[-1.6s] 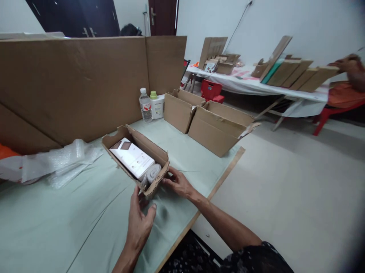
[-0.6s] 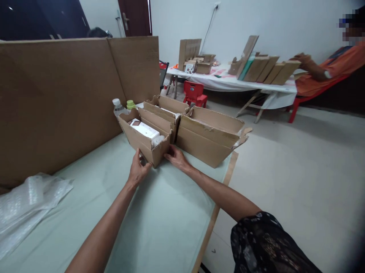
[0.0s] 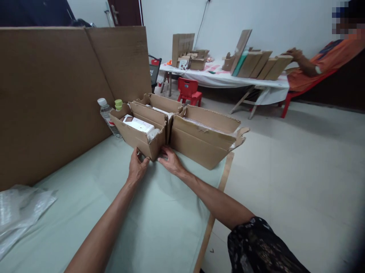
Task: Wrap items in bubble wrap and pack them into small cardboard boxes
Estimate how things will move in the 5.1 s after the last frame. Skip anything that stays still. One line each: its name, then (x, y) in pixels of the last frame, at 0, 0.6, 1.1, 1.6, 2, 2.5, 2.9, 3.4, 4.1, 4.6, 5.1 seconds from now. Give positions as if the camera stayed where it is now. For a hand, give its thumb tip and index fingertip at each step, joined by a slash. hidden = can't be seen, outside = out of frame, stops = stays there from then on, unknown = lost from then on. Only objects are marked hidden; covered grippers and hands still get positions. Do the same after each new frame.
bubble wrap pouch: hidden hidden hidden hidden hidden hidden hidden outside (82, 239) (85, 235) (84, 234)
left hand: (149, 157)/(141, 145) (127, 239)/(130, 218) outside unknown
right hand: (156, 158)/(157, 147) (156, 165)/(153, 164) (84, 253)/(73, 243) outside outside outside (20, 267)/(5, 270) (5, 211)/outside (68, 254)/(59, 250) (65, 246)/(58, 240) (58, 248)/(56, 248)

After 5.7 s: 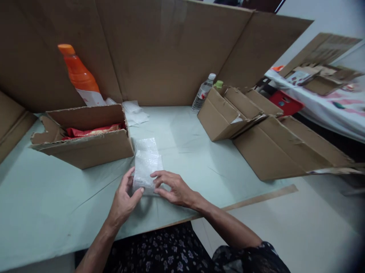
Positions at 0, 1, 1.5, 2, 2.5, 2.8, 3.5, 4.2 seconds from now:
bubble wrap pouch: (147, 168) (152, 158) (152, 158) (151, 163) (151, 164) (146, 159) (147, 171) (147, 181)
bubble wrap pouch: hidden (153, 132) (142, 111) stops
left hand: (142, 186)/(134, 168) (139, 191)/(141, 183) (128, 182)/(131, 177) (137, 174)/(142, 165) (135, 172)/(140, 165) (136, 179)/(141, 170) (140, 185)/(143, 180) (140, 185)/(141, 177)
right hand: (154, 191)/(156, 191) (158, 132)/(158, 125) (147, 137)/(145, 133) (154, 160)/(153, 161) (153, 160)/(153, 161) (150, 165)/(148, 162) (159, 180)/(154, 173) (153, 190)/(150, 180)

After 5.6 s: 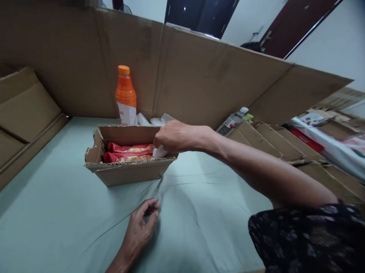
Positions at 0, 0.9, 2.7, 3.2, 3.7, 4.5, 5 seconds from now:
small cardboard box with red snack packets: (131, 156) (131, 156) (152, 197) (261, 209) (319, 211) (264, 185) (264, 185)
bubble wrap pouch: (161, 152) (139, 161) (161, 208) (161, 208) hidden hidden hidden
right hand: (164, 146)/(163, 149) (149, 160)/(150, 162) (185, 230)/(185, 171) (274, 257)/(299, 224) (305, 236)/(348, 243) (167, 238)/(157, 220) (160, 232)/(151, 224)

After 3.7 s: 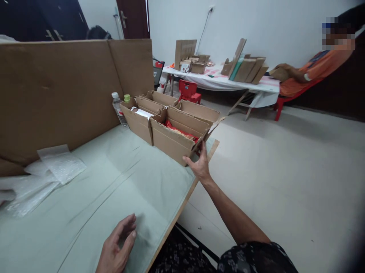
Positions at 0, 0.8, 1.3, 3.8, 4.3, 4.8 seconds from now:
small cardboard box with red snack packets: (178, 136) (166, 137) stops
bubble wrap pouch: hidden (50, 165) (50, 165) (54, 163) (57, 165) (70, 217)
left hand: (133, 227)/(133, 217) outside unknown
right hand: (183, 156)/(200, 140) (102, 268)/(80, 267) outside (47, 164)/(42, 166) (69, 153)/(73, 153) (84, 196)/(84, 199)

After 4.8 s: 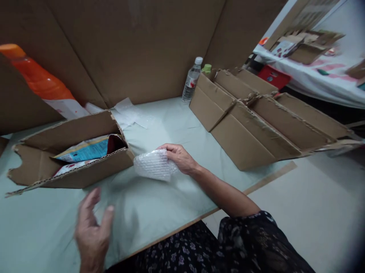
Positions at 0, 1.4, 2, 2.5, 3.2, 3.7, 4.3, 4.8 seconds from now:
bubble wrap pouch: (154, 165) (158, 164) (154, 164) (152, 170) (154, 178) (154, 179) (152, 194) (148, 196)
left hand: (112, 202)/(93, 188) (147, 198)/(156, 178) (150, 177)/(144, 162) (148, 188)/(150, 177) (147, 189)/(147, 177) (142, 191)/(131, 177) (146, 195)/(139, 178) (142, 192)/(138, 182)
right hand: (159, 152)/(156, 154) (168, 190)/(163, 187) (165, 188)/(157, 175) (166, 182)/(159, 176) (165, 186)/(160, 176) (158, 187)/(153, 181) (160, 188)/(157, 179) (154, 202)/(150, 187)

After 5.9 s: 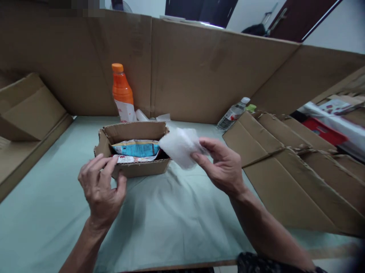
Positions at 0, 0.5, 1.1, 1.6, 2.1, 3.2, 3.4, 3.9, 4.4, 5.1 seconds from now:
small cardboard box with blue and white snack bags: (134, 152) (134, 151) (134, 151) (136, 149) (142, 147) stops
bubble wrap pouch: (181, 147) (135, 150) (132, 152) (136, 149) (140, 145) stops
left hand: (120, 172)/(119, 156) (118, 179)/(124, 169) (118, 179)/(122, 172) (110, 186)/(99, 173) (85, 190)/(81, 178) outside outside outside outside outside
right hand: (192, 152)/(190, 142) (141, 148)/(137, 147) (139, 153)/(130, 152) (141, 152)/(136, 148) (187, 153)/(187, 148) (166, 171)/(165, 170) stops

